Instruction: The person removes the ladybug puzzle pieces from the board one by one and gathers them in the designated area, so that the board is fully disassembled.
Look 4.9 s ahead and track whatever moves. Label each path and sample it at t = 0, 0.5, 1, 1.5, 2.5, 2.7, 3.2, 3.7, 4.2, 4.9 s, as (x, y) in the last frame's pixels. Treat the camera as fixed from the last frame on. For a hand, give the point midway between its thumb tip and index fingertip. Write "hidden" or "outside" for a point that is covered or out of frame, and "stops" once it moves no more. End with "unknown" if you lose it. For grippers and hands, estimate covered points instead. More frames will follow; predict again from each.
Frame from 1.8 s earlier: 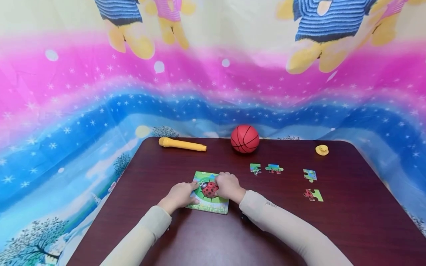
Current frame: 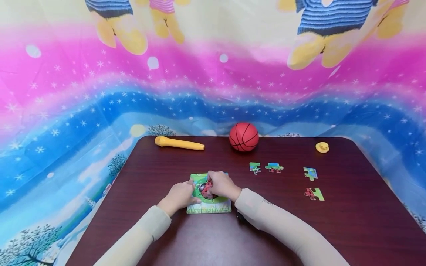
red spotted puzzle piece: (208, 190) (208, 190) (207, 190) (208, 189) (207, 190) (208, 189) (234, 183) (269, 187) (288, 191) (279, 188)
right hand: (210, 189) (209, 187) (209, 187) (209, 187) (207, 186) (206, 184) (236, 175) (272, 178) (289, 183) (279, 181)

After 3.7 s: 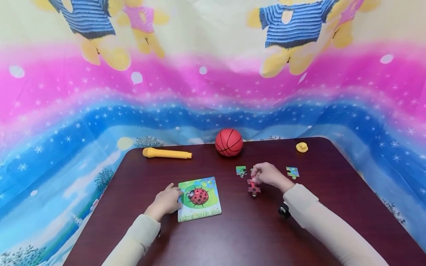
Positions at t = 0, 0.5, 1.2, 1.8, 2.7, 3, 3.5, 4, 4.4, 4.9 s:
red spotted puzzle piece: (254, 187) (271, 189) (263, 188) stops
right hand: (256, 178) (272, 182) (263, 181) (257, 179) (217, 183) (202, 184) (191, 188) (184, 196) (184, 200) (181, 194)

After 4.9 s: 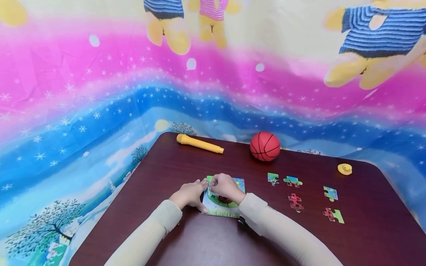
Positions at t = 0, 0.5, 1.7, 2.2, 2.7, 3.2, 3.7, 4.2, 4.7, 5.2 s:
green puzzle piece with ladybug head: (212, 191) (212, 191) (213, 191) (215, 187) (238, 184) (265, 189) (272, 194) (275, 195) stops
right hand: (213, 189) (212, 190) (214, 190) (218, 181) (242, 179) (267, 186) (276, 190) (281, 192) (272, 191) (247, 210)

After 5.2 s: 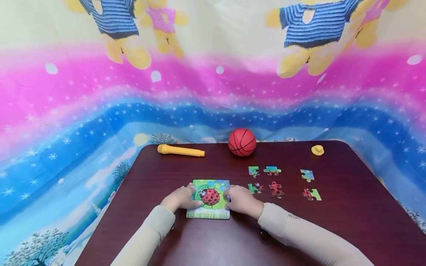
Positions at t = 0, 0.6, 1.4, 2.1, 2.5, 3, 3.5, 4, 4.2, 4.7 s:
lime green and white corner puzzle piece: (222, 211) (222, 211) (221, 211) (221, 211) (220, 209) (266, 202) (314, 213) (313, 215) (314, 214) (313, 217)
right hand: (228, 205) (226, 213) (226, 212) (225, 209) (228, 204) (273, 198) (320, 211) (321, 212) (321, 212) (293, 201)

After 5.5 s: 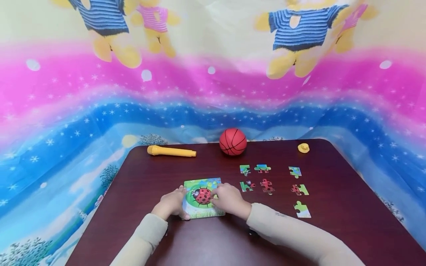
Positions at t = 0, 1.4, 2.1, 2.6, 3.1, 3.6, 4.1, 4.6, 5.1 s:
green and white edge puzzle piece: (204, 211) (203, 211) (229, 202) (260, 203) (268, 206) (268, 205) stops
right hand: (213, 201) (207, 206) (233, 197) (264, 199) (272, 202) (270, 201) (250, 200) (217, 200) (194, 203)

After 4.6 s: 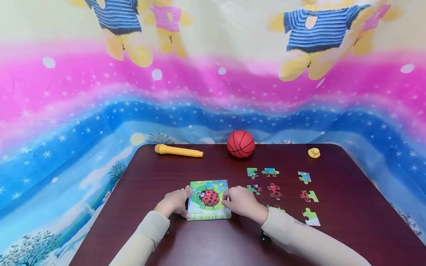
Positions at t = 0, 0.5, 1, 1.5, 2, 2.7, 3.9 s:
pale blue and green corner puzzle piece: (196, 214) (196, 214) (195, 212) (195, 211) (207, 201) (241, 197) (254, 206)
right hand: (224, 203) (200, 205) (201, 209) (204, 211) (215, 205) (248, 203) (271, 208)

